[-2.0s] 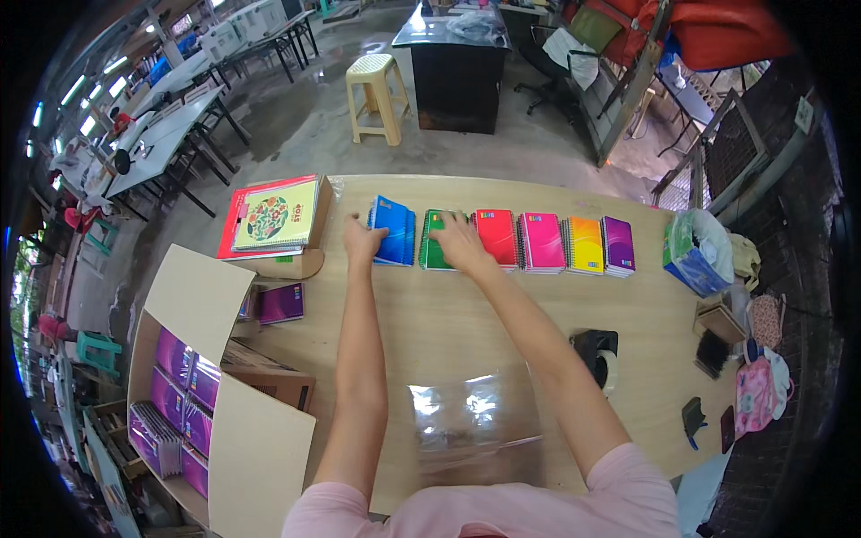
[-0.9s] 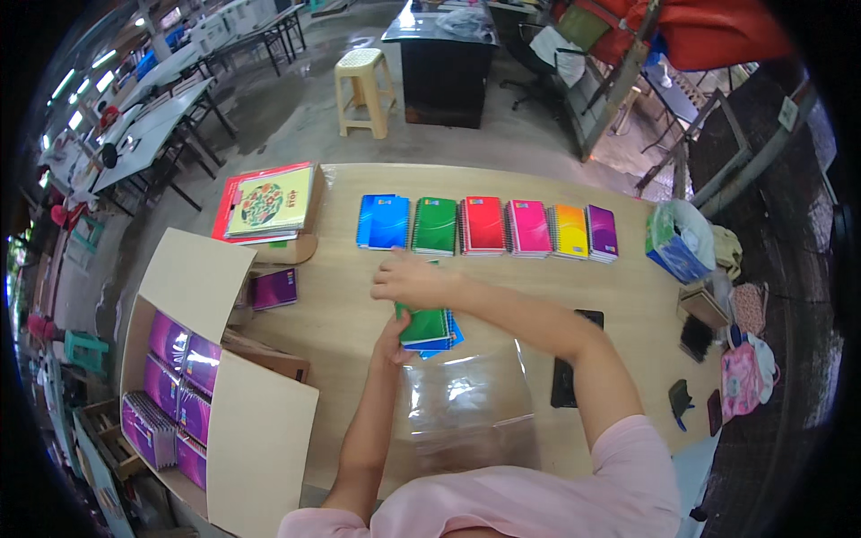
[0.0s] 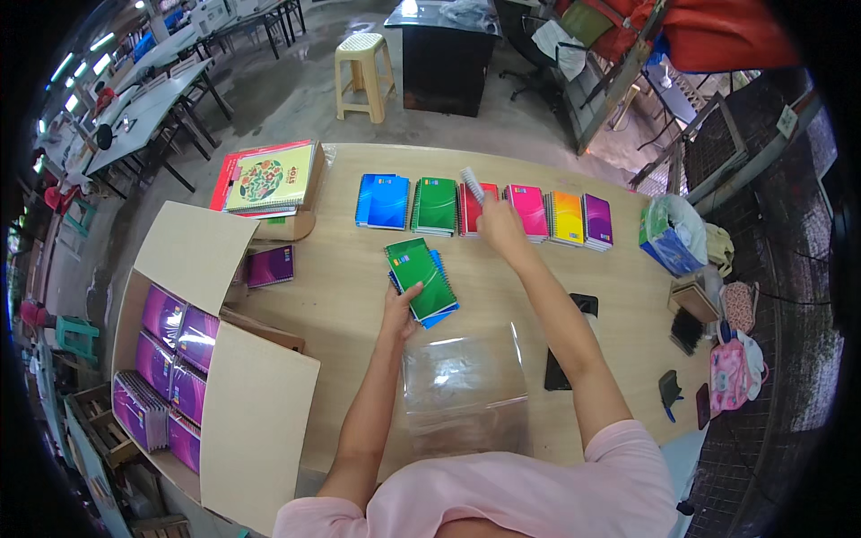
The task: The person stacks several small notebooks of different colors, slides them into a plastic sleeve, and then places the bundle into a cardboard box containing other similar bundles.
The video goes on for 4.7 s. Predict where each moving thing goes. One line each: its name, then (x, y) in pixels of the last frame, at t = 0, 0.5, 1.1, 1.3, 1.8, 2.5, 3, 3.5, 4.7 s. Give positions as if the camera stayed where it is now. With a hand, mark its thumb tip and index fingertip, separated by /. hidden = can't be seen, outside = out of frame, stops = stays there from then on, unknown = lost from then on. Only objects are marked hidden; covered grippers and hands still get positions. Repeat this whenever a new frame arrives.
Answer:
blue spiral notebooks: (439, 296) (463, 295) (482, 282) (486, 288) (497, 303) (509, 314) (518, 321) hidden hidden
green spiral notebooks: (420, 278) (416, 301) (458, 328) (424, 286) (485, 275) (497, 281) (505, 285) (492, 301) hidden
red spiral notebooks: (475, 188) (441, 294) (459, 289) (458, 292) (458, 277) (470, 288) (469, 292) hidden hidden
yellow spiral notebooks: (566, 217) (566, 217) (581, 212) (530, 248) (470, 318) (482, 299) (490, 291) (475, 313) hidden
pink spiral notebooks: (527, 210) (527, 210) (527, 210) (527, 210) (527, 210) (501, 330) (486, 338) (474, 354) hidden
purple spiral notebooks: (597, 219) (597, 219) (597, 219) (597, 219) (597, 219) (597, 219) (599, 217) (553, 344) hidden
left hand: (420, 283)/(415, 268) (437, 298)/(439, 287) (451, 291)/(449, 280) (449, 292)/(450, 280) (461, 315)/(467, 304) (463, 308)/(480, 307) (475, 331)/(482, 318) (466, 349)/(476, 339) (496, 438)/(477, 391)
right hand: (484, 219)/(490, 204) (528, 223)/(536, 223) (577, 219)/(590, 217) (548, 254)/(548, 236) (528, 235)/(529, 213) (533, 319)/(524, 318) (594, 235)/(601, 217) (594, 336)/(587, 330) (499, 420)/(513, 372)

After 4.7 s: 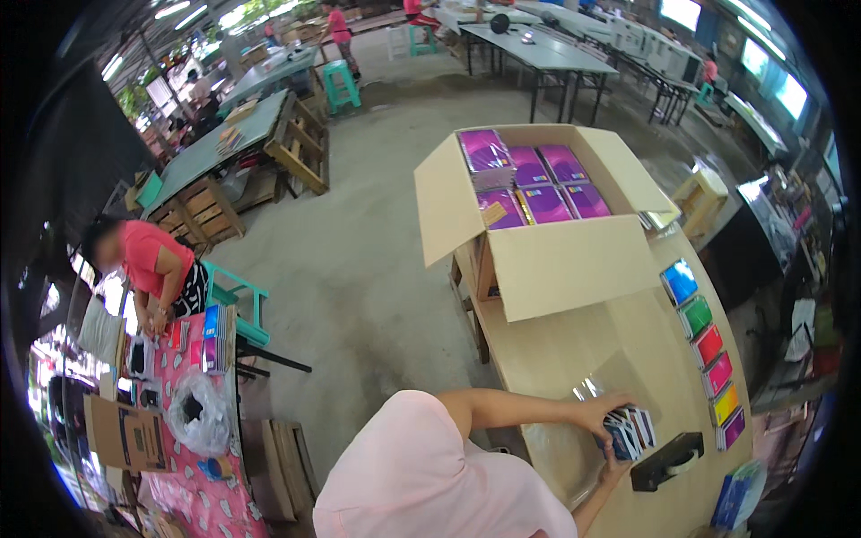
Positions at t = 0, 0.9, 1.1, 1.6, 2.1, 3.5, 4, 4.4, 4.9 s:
bundle of multicolored notebooks: (628, 432) (606, 423) (601, 424) (609, 436) (602, 418) (610, 415) stops
left hand: (607, 445)/(635, 405) (593, 439)/(613, 399) (589, 439)/(608, 405) (563, 410)/(598, 362) (559, 402)/(601, 357) (593, 396)/(594, 390) (583, 377)/(580, 381) (580, 370)/(599, 363) (574, 449)/(606, 434)
right hand: (607, 444)/(639, 429) (594, 421)/(619, 423) (590, 422)/(610, 425) (612, 430)/(625, 426) (594, 403)/(608, 400) (584, 459)/(588, 459) (574, 455)/(577, 454) (599, 452)/(601, 452) (619, 439)/(621, 441)

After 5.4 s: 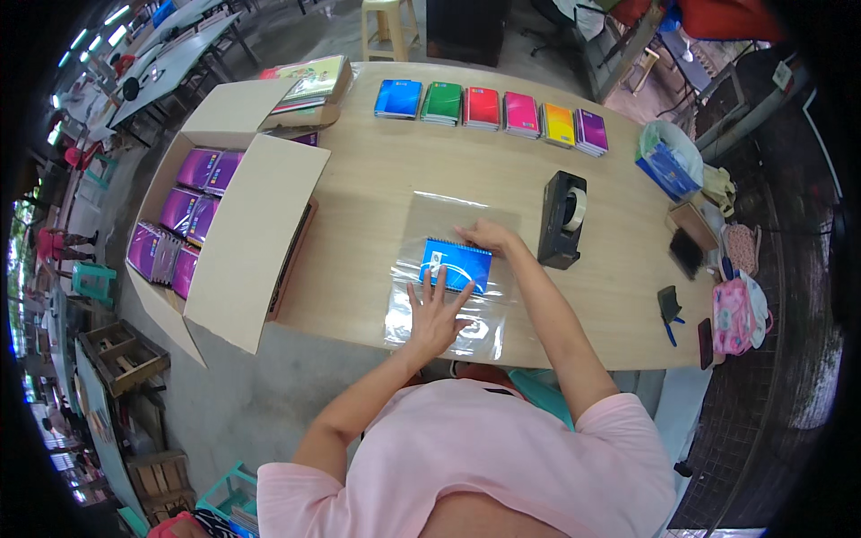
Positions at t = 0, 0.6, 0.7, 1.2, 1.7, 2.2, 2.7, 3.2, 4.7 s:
left hand: (467, 321)/(474, 282) (466, 322)/(474, 284) (466, 321)/(475, 284) (467, 310)/(471, 274) (457, 302)/(468, 280) (461, 292)/(458, 273) (436, 288)/(446, 265) (439, 287)/(445, 266) (472, 304)/(430, 267)
right hand: (453, 230)/(468, 246) (482, 218)/(481, 219) (480, 220)/(480, 220) (471, 225)/(470, 220) (460, 262)/(454, 259) (452, 273)/(454, 268) (462, 293)/(457, 272) (576, 238)/(576, 248) (457, 280)/(474, 233)

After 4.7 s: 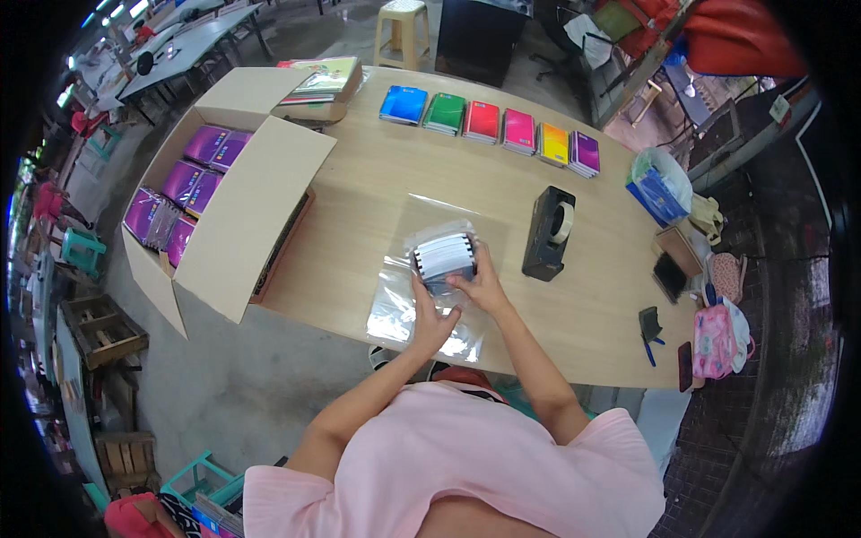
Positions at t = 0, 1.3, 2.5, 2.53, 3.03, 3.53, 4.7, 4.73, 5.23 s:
bundle of multicolored notebooks: (444, 261) (450, 270) (448, 271) (448, 269) (456, 267) (457, 268) (474, 266) (473, 266) (450, 270)
clear plastic wrapping sheet: (444, 257) (450, 269) (448, 270) (449, 268) (456, 267) (457, 268) (475, 266) (474, 266) (450, 267)
left hand: (455, 306)/(417, 266) (415, 299)/(455, 281) (451, 271)/(440, 242) (450, 272)/(441, 244) (452, 273)/(451, 264) (453, 273)/(449, 271) (461, 292)/(442, 244) (465, 291)/(446, 241) (427, 265)/(412, 208)
right hand: (442, 281)/(462, 237) (451, 274)/(448, 225) (456, 260)/(452, 251) (457, 263)/(453, 256) (569, 252)/(570, 255) (531, 280)/(524, 283) (463, 290)/(483, 253) (468, 290)/(488, 253) (515, 266)/(534, 231)

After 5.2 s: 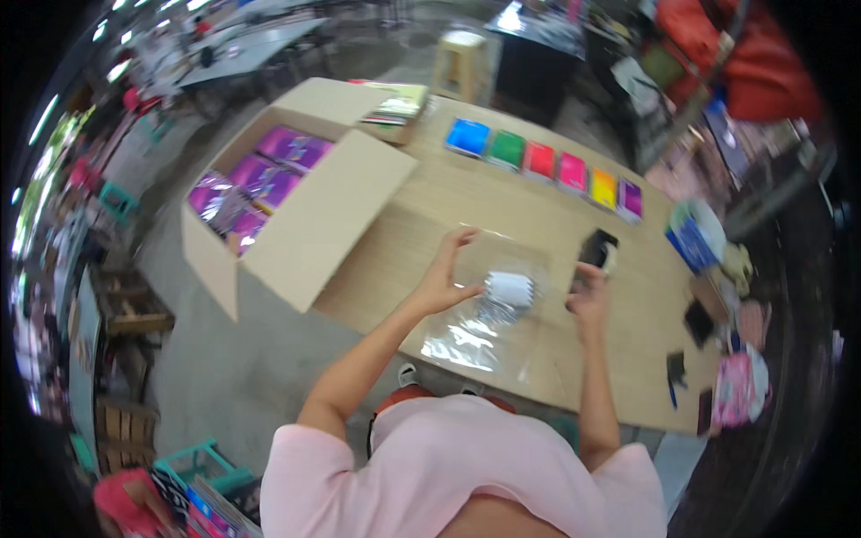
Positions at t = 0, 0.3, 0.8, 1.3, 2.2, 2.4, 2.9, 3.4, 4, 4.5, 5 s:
bundle of multicolored notebooks: (506, 293) (508, 286) (505, 284) (503, 279) (508, 282) (500, 285) (509, 288) (511, 290) (507, 288) (494, 261) (228, 181)
clear plastic wrapping sheet: (506, 291) (509, 283) (506, 281) (503, 277) (509, 278) (500, 283) (509, 288) (511, 290) (507, 288) (494, 261) (228, 181)
left hand: (484, 287)/(477, 233) (506, 309)/(500, 266) (484, 312)/(497, 285) (474, 315)/(512, 296) (504, 290)/(496, 275) (504, 289)/(492, 264) (502, 292)/(505, 281) (504, 295)/(504, 292) (504, 291)/(494, 261) (487, 309)/(505, 282) (362, 345)/(334, 315)
right hand: (560, 298)/(580, 267) (498, 314)/(519, 270) (539, 287)/(531, 278) (507, 277)/(495, 268) (510, 267)/(511, 261) (511, 291)/(513, 288) (595, 293)/(602, 289) (578, 314)/(573, 317) (512, 300)/(513, 321) (526, 269)/(511, 260) (259, 208)/(237, 168)

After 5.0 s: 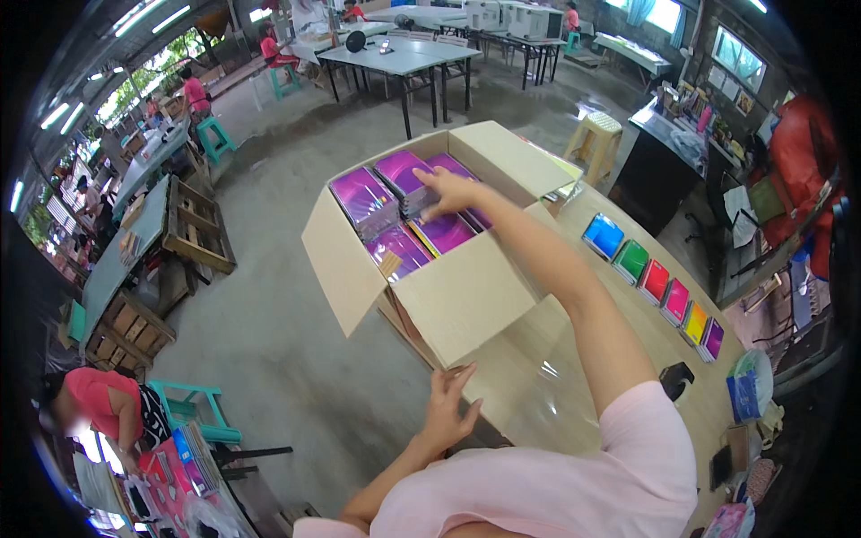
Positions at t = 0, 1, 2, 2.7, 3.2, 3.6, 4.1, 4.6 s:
bundle of multicolored notebooks: (408, 180) (437, 171) stops
clear plastic wrapping sheet: (408, 180) (437, 171) stops
blue spiral notebooks: (604, 235) (609, 244) (582, 272) (582, 286) (619, 326) (626, 326) (619, 336) (626, 361)
green spiral notebooks: (631, 260) (631, 260) (646, 269) (659, 247) (621, 302) (627, 302) (622, 309) (636, 346)
pink spiral notebooks: (675, 301) (675, 301) (675, 301) (675, 301) (675, 301) (683, 307) (698, 309) (627, 328)
left hand: (481, 402)/(474, 368) (621, 240)/(605, 229) (590, 254)/(590, 250) (593, 269)/(592, 262) (621, 293)/(626, 291) (629, 292)/(626, 282) (624, 301)/(621, 289) (629, 322)/(632, 324)
right hand: (427, 223)/(418, 170) (636, 434)/(636, 419) (633, 264)/(644, 257) (648, 260)/(657, 247) (692, 318)/(695, 323) (685, 319)/(690, 325) (700, 316)/(709, 316) (654, 292)/(660, 278)

